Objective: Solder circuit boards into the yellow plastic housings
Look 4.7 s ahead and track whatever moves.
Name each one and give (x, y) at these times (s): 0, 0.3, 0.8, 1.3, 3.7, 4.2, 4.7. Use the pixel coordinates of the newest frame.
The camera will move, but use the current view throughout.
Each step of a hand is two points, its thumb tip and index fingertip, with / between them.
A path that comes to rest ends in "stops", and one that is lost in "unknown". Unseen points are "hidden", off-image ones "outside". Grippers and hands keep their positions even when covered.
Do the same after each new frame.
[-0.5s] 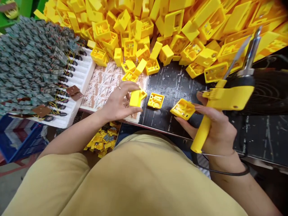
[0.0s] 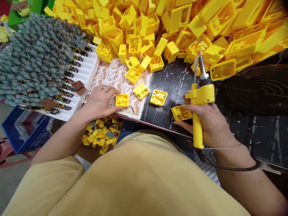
yellow soldering gun: (200, 97) (202, 100) (203, 101) (191, 100) hidden (162, 83) (177, 92)
yellow plastic housing: (181, 113) (180, 115) (182, 119) hidden (181, 120) stops
yellow plastic housing: (158, 98) (162, 100) (168, 111) (171, 112) hidden hidden (168, 113)
yellow plastic housing: (141, 91) (143, 92) (145, 94) (150, 100) hidden (152, 110) (154, 110)
yellow plastic housing: (122, 100) (122, 99) hidden hidden hidden (141, 102) (141, 102)
left hand: (125, 109)/(120, 93) (157, 103)/(171, 89) (141, 99)/(148, 85) (145, 95)/(142, 95) (112, 104)/(115, 111) (120, 115)/(123, 111) (124, 99)/(124, 101)
right hand: (175, 121)/(182, 109) (172, 123)/(182, 109) (167, 125)/(179, 108) (166, 119)/(173, 108) unknown

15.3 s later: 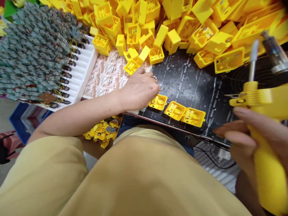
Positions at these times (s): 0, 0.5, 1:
yellow soldering gun: hidden (195, 98) (179, 90)
yellow plastic housing: (194, 117) (178, 116) (160, 109)
yellow plastic housing: (176, 111) (172, 110) (156, 103)
yellow plastic housing: (158, 102) (159, 101) (138, 91)
left hand: (151, 90)/(148, 94) (157, 111)/(165, 97) (81, 57)/(74, 50)

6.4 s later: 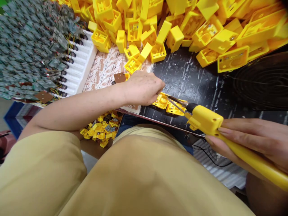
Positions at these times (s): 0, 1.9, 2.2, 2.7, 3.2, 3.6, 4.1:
yellow soldering gun: (205, 121) hidden (224, 102) (220, 93) (196, 90) (196, 91) (211, 91)
yellow plastic housing: (176, 107) (176, 107) (176, 107) (176, 107) (172, 106) (170, 106) (178, 105)
yellow plastic housing: (133, 65) (133, 65) (133, 65) (133, 65) (133, 65) (133, 65) (153, 81)
yellow plastic housing: (145, 52) (145, 52) (145, 52) (145, 52) (145, 52) (145, 52) (142, 64)
left hand: (152, 94)/(154, 94) (149, 96)/(149, 99) (149, 95)/(149, 97) (148, 87)/(152, 82) (149, 110)/(148, 83) unknown

